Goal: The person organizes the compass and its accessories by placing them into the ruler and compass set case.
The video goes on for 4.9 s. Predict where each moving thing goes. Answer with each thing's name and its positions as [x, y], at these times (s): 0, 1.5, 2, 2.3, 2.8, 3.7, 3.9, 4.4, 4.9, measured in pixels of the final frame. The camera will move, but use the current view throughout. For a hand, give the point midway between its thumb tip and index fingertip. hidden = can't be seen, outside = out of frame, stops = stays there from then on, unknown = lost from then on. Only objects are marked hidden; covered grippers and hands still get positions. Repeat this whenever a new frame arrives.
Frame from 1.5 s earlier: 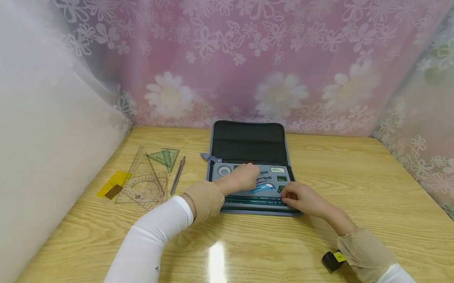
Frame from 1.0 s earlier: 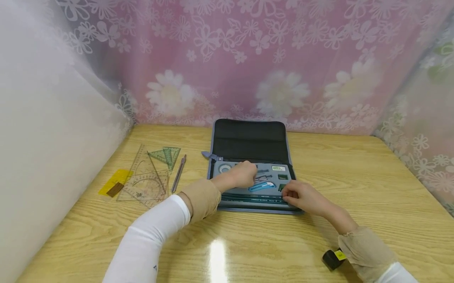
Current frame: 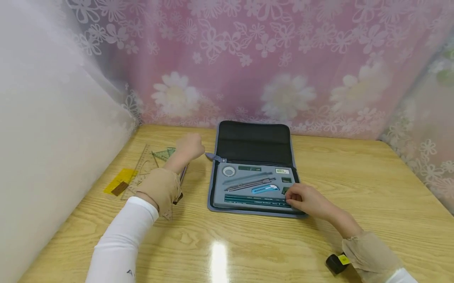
gray metal compass: [184, 173] [184, 175] [184, 171] [197, 158] [234, 165] [251, 177] stops
left hand: [203, 149] [191, 174] [192, 171] [201, 162] [235, 169] [254, 179] stops

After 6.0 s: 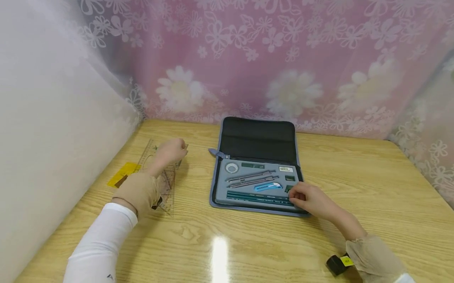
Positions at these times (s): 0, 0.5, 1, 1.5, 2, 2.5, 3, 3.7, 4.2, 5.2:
small green 45-degree set square: [181, 150] [181, 150] [180, 150] [179, 151] [179, 150] [183, 150] [184, 148] [181, 147] [190, 139] [282, 127]
left hand: [190, 154] [178, 151] [181, 152] [182, 150] [182, 153] [185, 149] [186, 147] [186, 144] [193, 138] [276, 127]
right hand: [294, 199] [294, 199] [295, 199] [295, 199] [294, 199] [294, 199] [306, 162] [300, 144] [302, 133] [312, 118]

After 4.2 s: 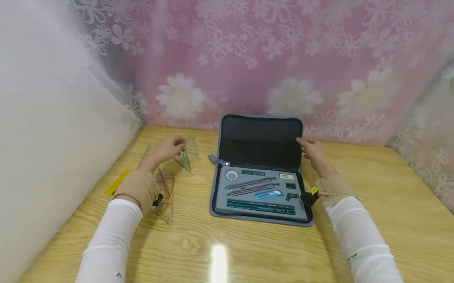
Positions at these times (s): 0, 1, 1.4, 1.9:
small green 45-degree set square: [189, 146] [278, 135] [277, 135] hidden
left hand: [192, 144] [276, 133] [273, 137] [276, 146]
right hand: [302, 139] [312, 124] [307, 131] [306, 134]

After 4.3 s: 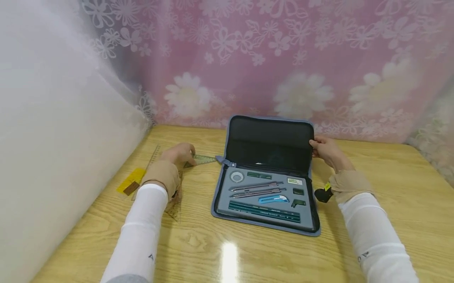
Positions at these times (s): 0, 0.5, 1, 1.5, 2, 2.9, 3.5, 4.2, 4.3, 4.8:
small green 30-60 set square: [201, 160] [201, 160] [197, 161] [195, 159] [193, 160] [194, 160] [194, 160] [187, 132] [195, 121] [259, 125]
left hand: [202, 158] [201, 160] [200, 160] [198, 160] [195, 161] [195, 165] [193, 159] [190, 129] [199, 121] [260, 122]

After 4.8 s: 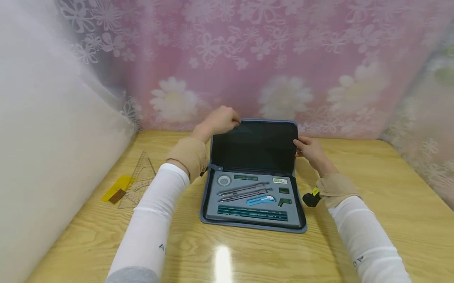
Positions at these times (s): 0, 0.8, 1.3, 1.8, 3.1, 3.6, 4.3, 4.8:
small green 30-60 set square: [245, 126] [273, 145] [268, 149] hidden hidden hidden hidden hidden
left hand: [245, 123] [271, 145] [267, 148] [264, 143] [144, 172] [144, 172] [147, 172] [148, 170]

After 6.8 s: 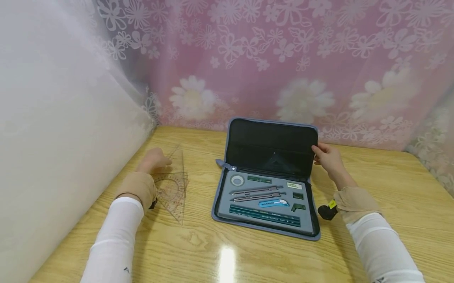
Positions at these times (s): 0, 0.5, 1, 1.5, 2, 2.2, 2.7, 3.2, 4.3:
large clear 30-60 set square: [170, 177] [179, 184] [182, 182] [182, 180] [182, 173] [183, 156] [206, 114] [246, 116] [268, 132]
left hand: [173, 163] [177, 161] [183, 169] [185, 164] [188, 158] [191, 148] [210, 113] [239, 112] [257, 127]

